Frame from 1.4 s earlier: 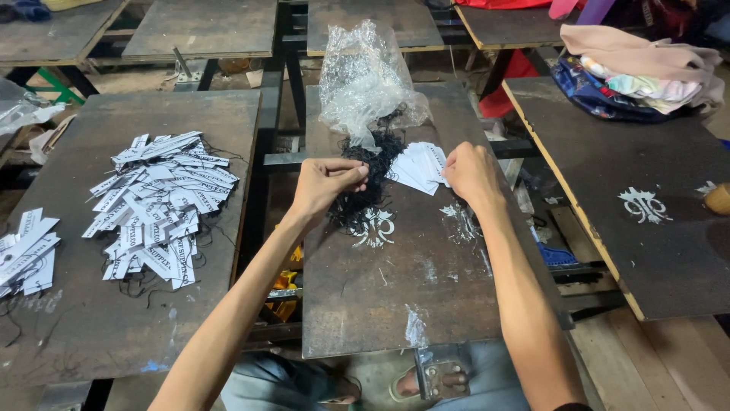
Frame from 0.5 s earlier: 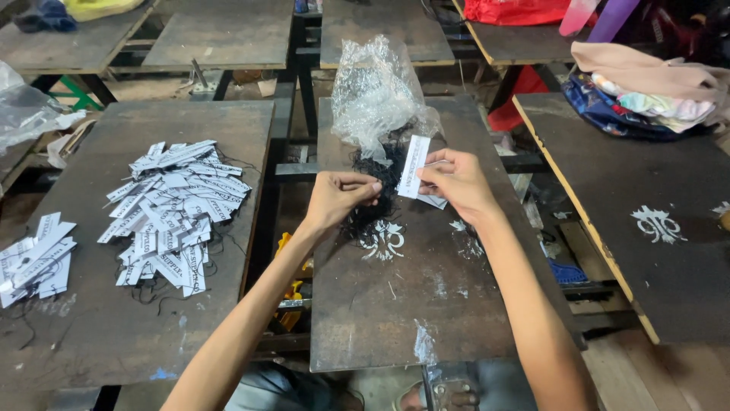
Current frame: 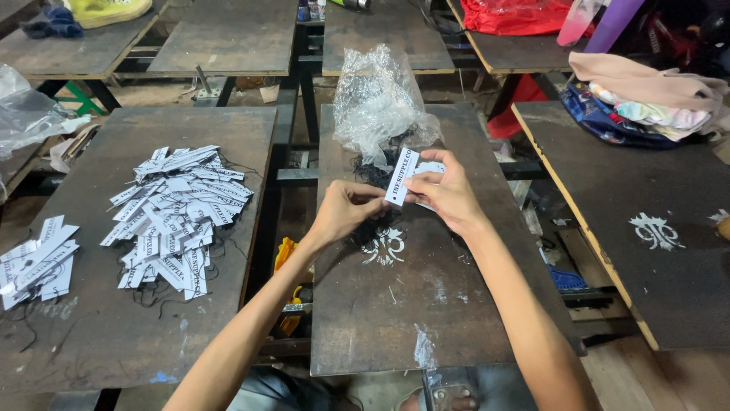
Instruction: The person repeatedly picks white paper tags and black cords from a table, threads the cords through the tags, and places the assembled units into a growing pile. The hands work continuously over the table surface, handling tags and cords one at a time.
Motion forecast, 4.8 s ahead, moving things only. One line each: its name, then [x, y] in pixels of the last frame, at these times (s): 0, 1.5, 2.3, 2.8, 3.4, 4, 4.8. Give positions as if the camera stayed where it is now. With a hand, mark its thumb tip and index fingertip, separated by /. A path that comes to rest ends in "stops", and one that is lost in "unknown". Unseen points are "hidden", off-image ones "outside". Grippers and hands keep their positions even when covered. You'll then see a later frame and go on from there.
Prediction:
white paper tag: [401, 176] [400, 174] [402, 175] [378, 158] [314, 119] [162, 133] hidden
thin black cord: [382, 203] [387, 199] [402, 185] [405, 164] [330, 156] hidden hidden
left hand: [387, 202]/[389, 194] [388, 193]/[389, 186] [382, 193]/[384, 189] [356, 179]/[359, 178] [306, 146]/[310, 145] [155, 159]/[155, 170] [175, 149]/[178, 143]
right hand: [406, 182]/[422, 156] [399, 198]/[392, 190] [425, 179]/[424, 178] [465, 153]/[465, 155] [412, 182]/[411, 174] [417, 174]/[417, 177] [404, 205]/[404, 205]

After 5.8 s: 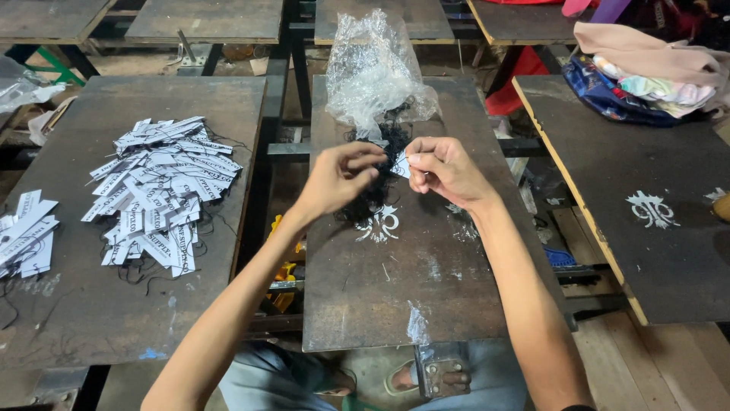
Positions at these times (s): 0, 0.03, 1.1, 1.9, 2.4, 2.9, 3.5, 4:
thin black cord: hidden hidden hidden hidden [391, 163] [387, 158] [370, 151] [372, 148]
left hand: [376, 171]/[384, 148] [379, 176]/[387, 153] [358, 165]/[358, 140] [367, 171]/[367, 164] [368, 177]/[369, 170] [373, 182]/[377, 169] [358, 189]/[358, 184] [355, 182]/[353, 179]
right hand: [407, 156]/[406, 163] [408, 156]/[406, 163] [454, 122]/[449, 122] [399, 169]/[403, 169] [398, 152]/[401, 152] [403, 134]/[402, 136] [386, 130]/[387, 131] [395, 126]/[392, 130]

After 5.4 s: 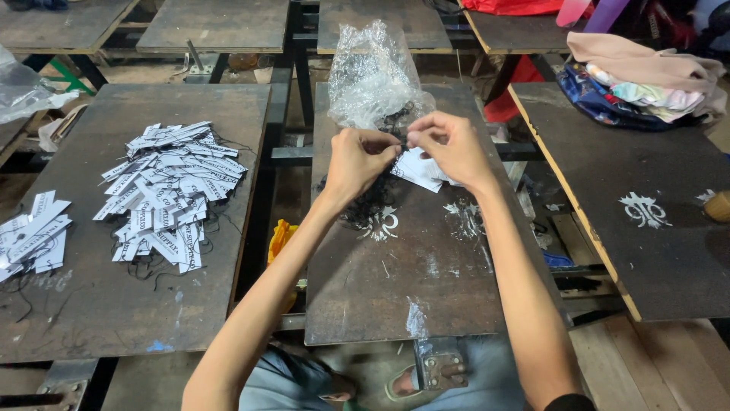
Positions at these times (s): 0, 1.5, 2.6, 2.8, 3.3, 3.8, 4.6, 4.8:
white paper tag: hidden [402, 175] [400, 154] [414, 146] [405, 148] [398, 158] [390, 165] [389, 165]
thin black cord: [403, 144] [397, 127] [372, 132] [372, 141] [368, 153] stops
left hand: [398, 147]/[402, 137] [399, 115]/[401, 111] [370, 126]/[371, 122] [372, 140]/[372, 133] [368, 154]/[371, 148] [370, 157]/[374, 155] [368, 154]/[369, 150] [367, 151]/[369, 149]
right hand: [407, 134]/[408, 127] [400, 163]/[394, 151] [404, 167]/[410, 131] [408, 152]/[412, 146] [402, 155]/[401, 153] [395, 165]/[393, 163] [395, 169]/[381, 159] [396, 170]/[381, 159]

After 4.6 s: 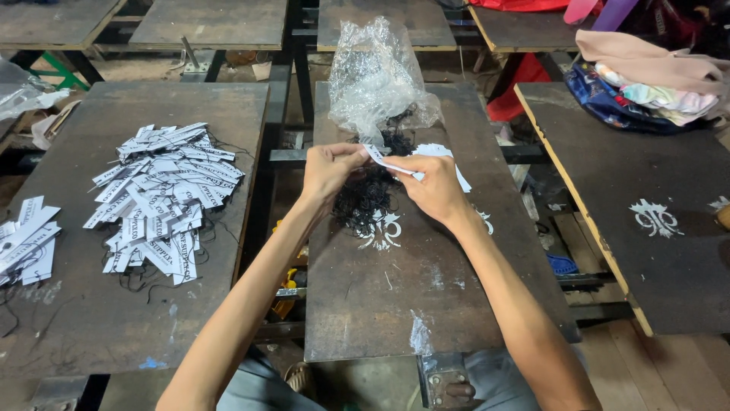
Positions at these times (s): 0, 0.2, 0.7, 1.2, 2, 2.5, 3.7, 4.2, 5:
white paper tag: [389, 163] [389, 164] [382, 168] [393, 186] [370, 170] [341, 148] hidden hidden hidden
thin black cord: [366, 153] [366, 153] [365, 150] [382, 159] [388, 142] [370, 130] hidden hidden hidden
left hand: [367, 152]/[368, 148] [366, 149]/[368, 147] [364, 149]/[364, 145] [377, 161]/[379, 155] [356, 149]/[361, 150] [319, 122]/[325, 124] [119, 147]/[119, 145] [148, 127]/[150, 128] [332, 137]/[336, 136]
right hand: [394, 168]/[380, 158] [396, 169]/[380, 157] [411, 169]/[385, 156] [391, 162]/[382, 155] [417, 145]/[421, 142] [436, 149]/[437, 148] [417, 160]/[414, 163] [392, 196]/[393, 200] [396, 184]/[402, 188]

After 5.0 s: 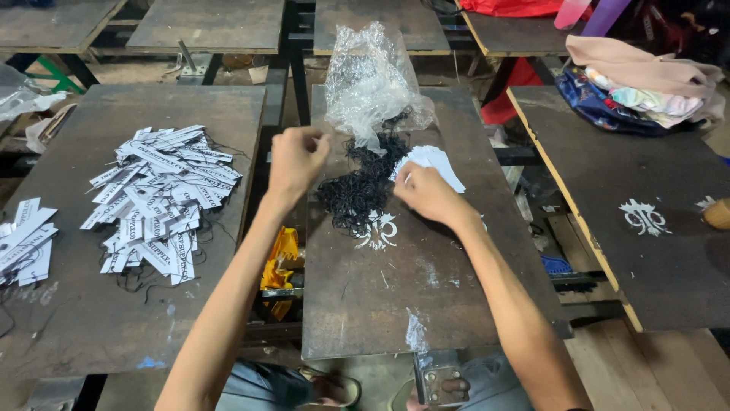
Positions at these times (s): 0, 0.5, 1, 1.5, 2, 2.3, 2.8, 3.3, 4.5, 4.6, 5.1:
thin black cord: hidden [409, 161] [403, 162] [391, 169] [384, 167] [383, 167] [398, 171] [398, 169] [389, 166] stops
left hand: [332, 140]/[335, 138] [389, 182]/[396, 168] [399, 168]/[400, 184] [391, 166]/[389, 159] [376, 149]/[375, 145] [371, 148]/[371, 143] [398, 175]/[400, 186] [394, 176]/[391, 158] [393, 171]/[381, 132] [393, 172]/[382, 133] [396, 177]/[396, 159]
right hand: [395, 186]/[401, 190] [421, 147]/[417, 151] [413, 149]/[410, 153] [395, 166]/[393, 173] [387, 193]/[397, 202] [390, 198]/[398, 205] [408, 164]/[402, 172] [399, 180]/[395, 189] [392, 171]/[388, 158] stops

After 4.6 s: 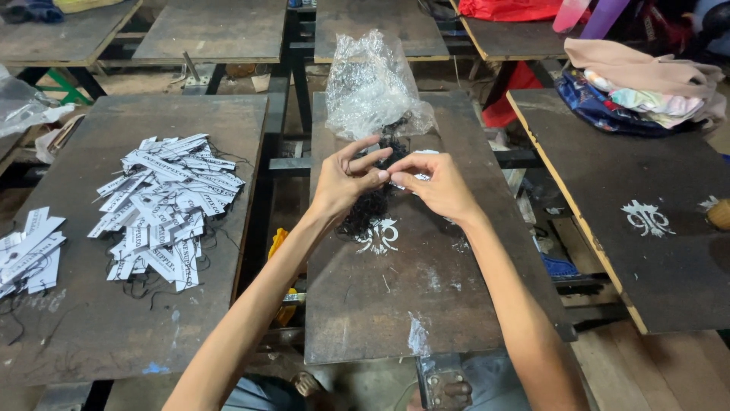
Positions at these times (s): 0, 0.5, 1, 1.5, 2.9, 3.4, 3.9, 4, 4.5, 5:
white paper tag: hidden hidden [422, 175] [423, 175] [407, 148] stops
left hand: [390, 176]/[379, 139] [393, 181]/[393, 164] [381, 175]/[384, 159] [378, 173]/[381, 161] [378, 169]/[382, 167] [384, 172]/[390, 169] [387, 170]/[394, 170] [387, 170]/[395, 169] [384, 169]/[389, 170] [380, 165]/[383, 165]
right hand: [390, 175]/[386, 167] [393, 173]/[386, 164] [436, 182]/[437, 172] [437, 187]/[438, 174] [404, 160]/[409, 153] [397, 163]/[402, 156] [397, 166]/[403, 159] [397, 165]/[403, 158] [396, 172]/[392, 164] [401, 170]/[397, 168]

